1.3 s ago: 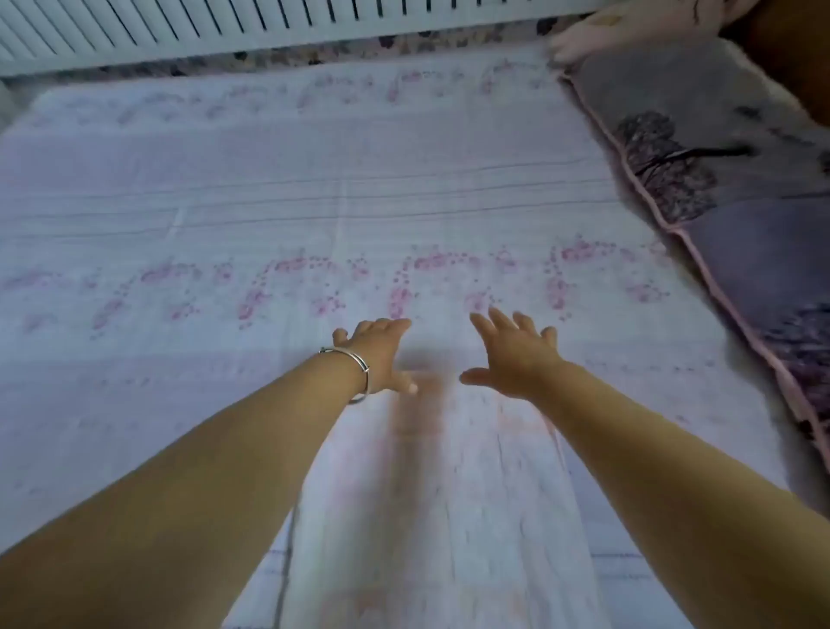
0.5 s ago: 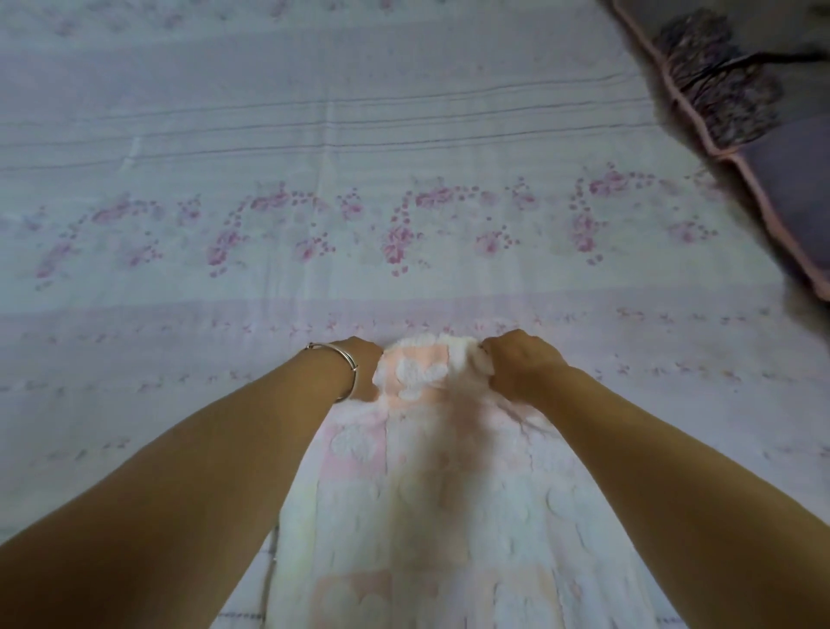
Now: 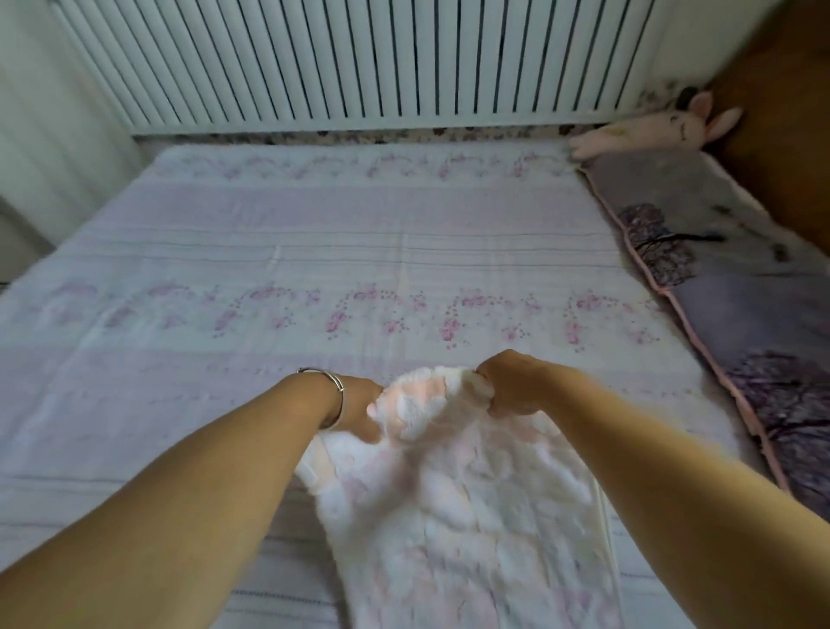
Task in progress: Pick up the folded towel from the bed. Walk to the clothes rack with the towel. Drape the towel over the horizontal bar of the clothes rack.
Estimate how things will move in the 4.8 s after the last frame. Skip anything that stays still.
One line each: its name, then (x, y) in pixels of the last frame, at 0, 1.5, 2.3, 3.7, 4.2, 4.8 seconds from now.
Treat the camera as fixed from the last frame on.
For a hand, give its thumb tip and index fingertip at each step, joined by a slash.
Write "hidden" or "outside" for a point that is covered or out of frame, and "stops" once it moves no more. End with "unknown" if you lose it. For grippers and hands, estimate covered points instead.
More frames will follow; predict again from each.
pink and white checkered towel: (467, 512) hidden hidden outside outside outside

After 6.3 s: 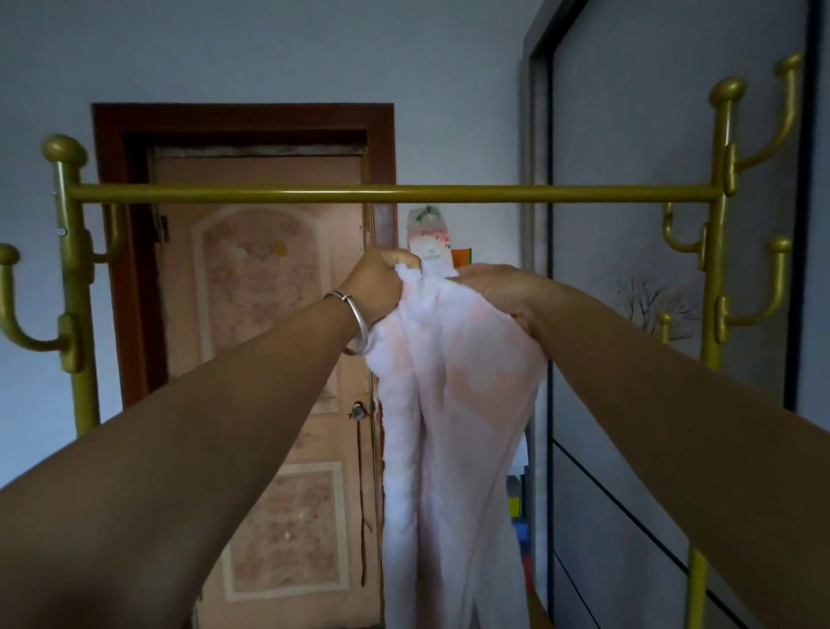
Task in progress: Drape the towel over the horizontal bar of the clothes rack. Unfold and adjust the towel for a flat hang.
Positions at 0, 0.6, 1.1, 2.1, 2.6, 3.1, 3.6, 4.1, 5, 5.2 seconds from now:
pink and white checkered towel: (451, 447) (424, 470) (436, 491) (414, 468) (419, 433) (474, 411) (458, 320) (419, 301) (438, 349) (438, 368)
left hand: (397, 282)/(425, 296) (493, 327)/(446, 273) (403, 314)/(426, 312) (420, 283)/(420, 264) (336, 234)/(338, 198) (306, 190)/(312, 176) (331, 144)/(359, 85) (358, 170)/(336, 185) (444, 255)/(445, 193) (437, 316)/(441, 256)
right hand: (436, 278)/(440, 291) (438, 294)/(452, 286) (459, 303)/(465, 277) (513, 319)/(523, 311) (580, 271)/(571, 278) (557, 223)/(566, 207) (525, 173)/(552, 89) (516, 153)/(528, 165) (487, 232)/(480, 194) (471, 315)/(472, 232)

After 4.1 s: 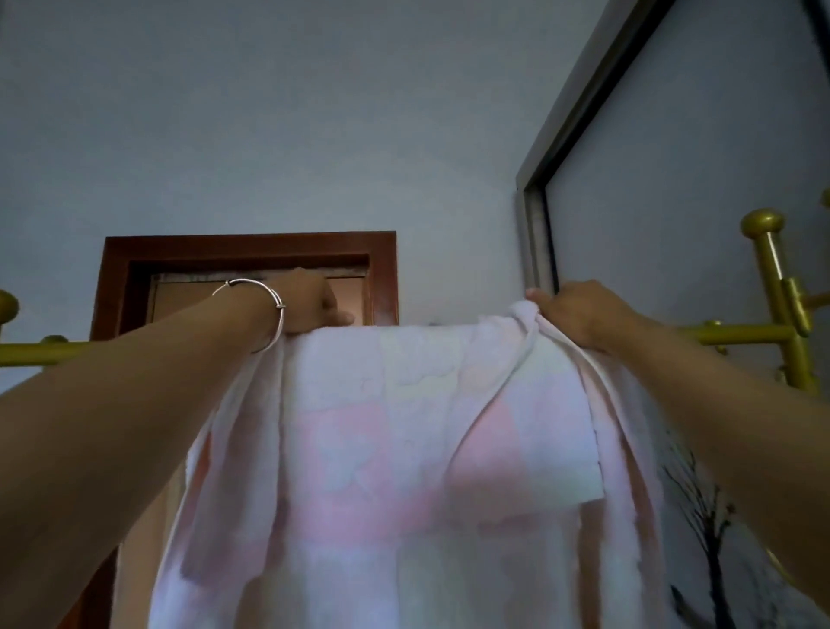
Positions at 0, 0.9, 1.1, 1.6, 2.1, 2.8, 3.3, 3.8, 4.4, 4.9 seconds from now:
pink and white checkered towel: (421, 480) (454, 597) (453, 626) outside (418, 534) (416, 473) (375, 463) (390, 490) (443, 505) (487, 498)
left hand: (346, 312)/(319, 329) (456, 433)/(452, 345) (448, 519)/(451, 426) (318, 359)/(323, 343) (332, 264)/(351, 267) (349, 356)/(329, 255) (227, 315)/(258, 307) (389, 317)/(382, 325) (501, 340)/(507, 330) (549, 334)/(561, 326)
right hand: (535, 290)/(548, 301) (517, 411)/(499, 348) (501, 534)/(492, 398) (510, 352)/(489, 338) (336, 349)/(409, 279) (392, 271)/(400, 276) (449, 250)/(448, 245) (412, 297)/(417, 313) (513, 312)/(510, 301) (633, 293)/(618, 293)

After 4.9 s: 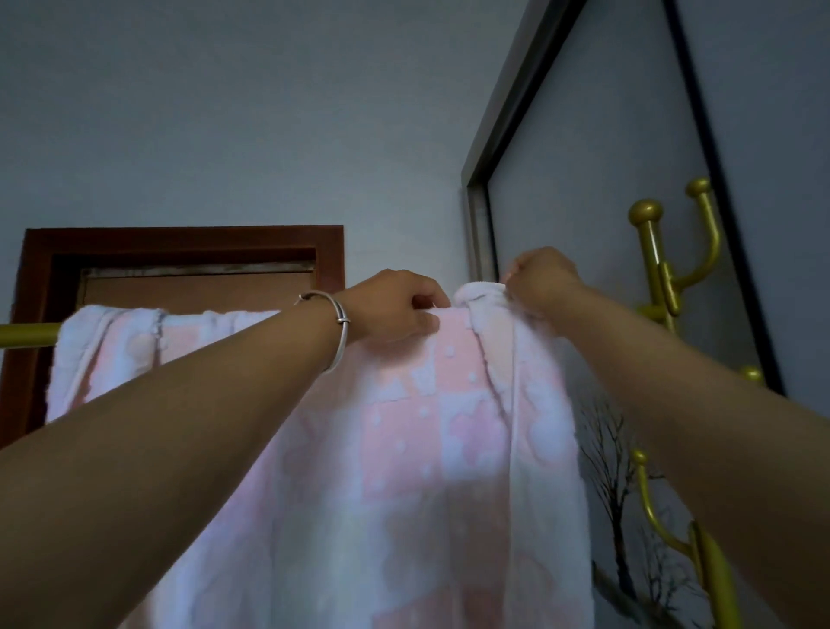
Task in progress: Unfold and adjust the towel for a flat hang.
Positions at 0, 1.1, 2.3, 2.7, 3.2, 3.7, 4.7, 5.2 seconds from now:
pink and white checkered towel: (376, 473) (427, 460) (429, 481) (349, 510) (252, 546) (233, 534) (132, 545) (135, 519)
left hand: (433, 315)/(448, 308) (508, 319)/(502, 302) (502, 307)/(484, 309) (287, 333)/(296, 304) (116, 345)/(89, 307) (1, 275)/(44, 264) outside outside
right hand: (516, 277)/(508, 278) (614, 271)/(614, 268) (572, 298)/(559, 301) (325, 303)/(325, 305) (165, 326)/(171, 325) (138, 301)/(177, 314) (27, 324)/(43, 330) (39, 294)/(61, 289)

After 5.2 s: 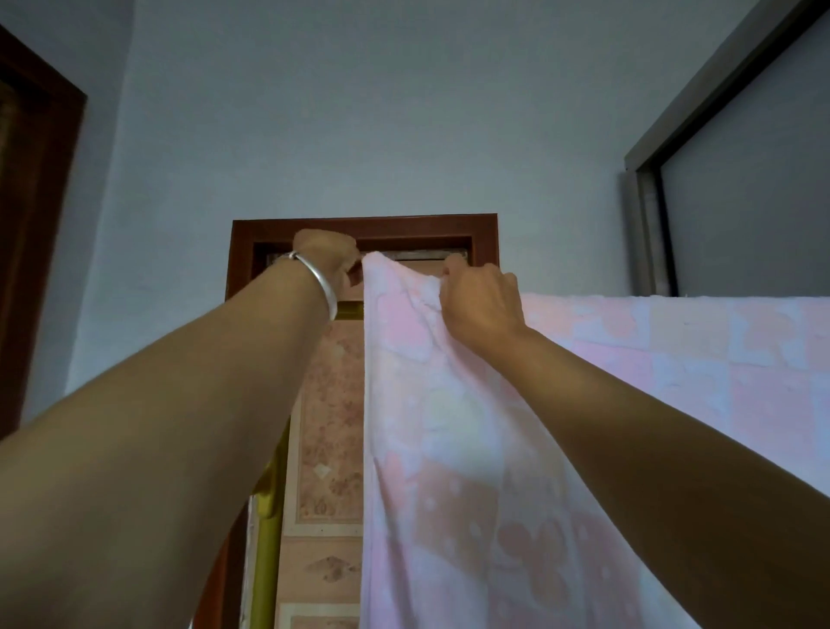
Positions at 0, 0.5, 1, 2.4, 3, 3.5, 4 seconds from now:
pink and white checkered towel: (545, 467) (538, 483) (626, 521) (766, 485) (772, 480) (774, 503) (727, 624)
left hand: (354, 257)/(366, 252) (405, 306)/(388, 314) (561, 323)/(564, 296) outside outside outside (716, 534)/(735, 501)
right hand: (455, 276)/(449, 272) (449, 283)/(446, 297) (588, 317)/(571, 301) outside outside outside outside

